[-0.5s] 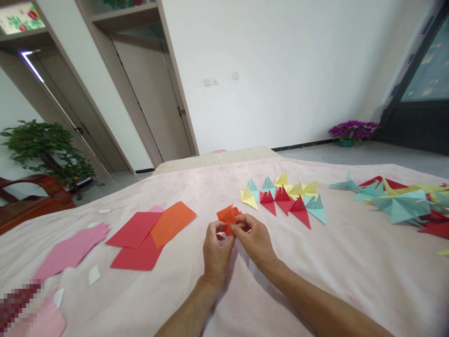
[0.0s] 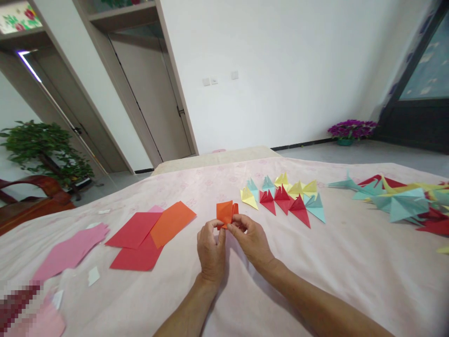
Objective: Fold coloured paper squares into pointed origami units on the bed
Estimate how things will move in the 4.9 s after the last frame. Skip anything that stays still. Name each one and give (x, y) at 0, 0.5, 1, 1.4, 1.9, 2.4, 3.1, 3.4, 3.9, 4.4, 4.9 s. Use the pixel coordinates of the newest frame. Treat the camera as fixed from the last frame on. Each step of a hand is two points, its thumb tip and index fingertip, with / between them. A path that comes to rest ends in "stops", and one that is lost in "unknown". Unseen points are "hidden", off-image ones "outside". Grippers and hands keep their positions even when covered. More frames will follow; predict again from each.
folded orange origami paper: (226, 213) (229, 217) (232, 219) (231, 219) (229, 217) (233, 219) (224, 212) (231, 212) (225, 212) stops
left hand: (223, 228)/(222, 225) (220, 224)/(221, 224) (222, 226)/(222, 226) (221, 225)/(221, 226) (218, 223)/(217, 224) (229, 228)/(224, 227) (221, 226)/(218, 225) (227, 231)/(227, 229) (225, 223)/(225, 220) stops
right hand: (230, 224)/(228, 220) (243, 207)/(243, 204) (243, 208)/(242, 211) (243, 207)/(244, 214) (240, 208)/(241, 211) (241, 208)/(243, 216) (231, 228)/(237, 220) (234, 225)/(237, 221) (235, 223)/(231, 221) (231, 229)/(224, 222) (233, 230)/(225, 224)

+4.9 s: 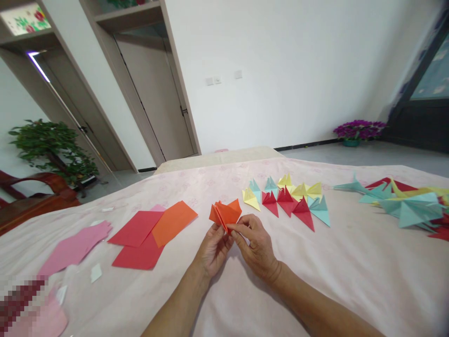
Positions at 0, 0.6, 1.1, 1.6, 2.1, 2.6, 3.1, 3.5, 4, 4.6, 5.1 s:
right hand: (234, 231)/(227, 226) (238, 228)/(233, 217) (241, 218)/(239, 215) (242, 219)/(239, 216) (241, 219)/(235, 211) (236, 226)/(234, 217) (240, 226)/(239, 224) (241, 216)/(239, 225) (238, 214)/(238, 224) (236, 224)/(232, 219) (235, 225)/(233, 225)

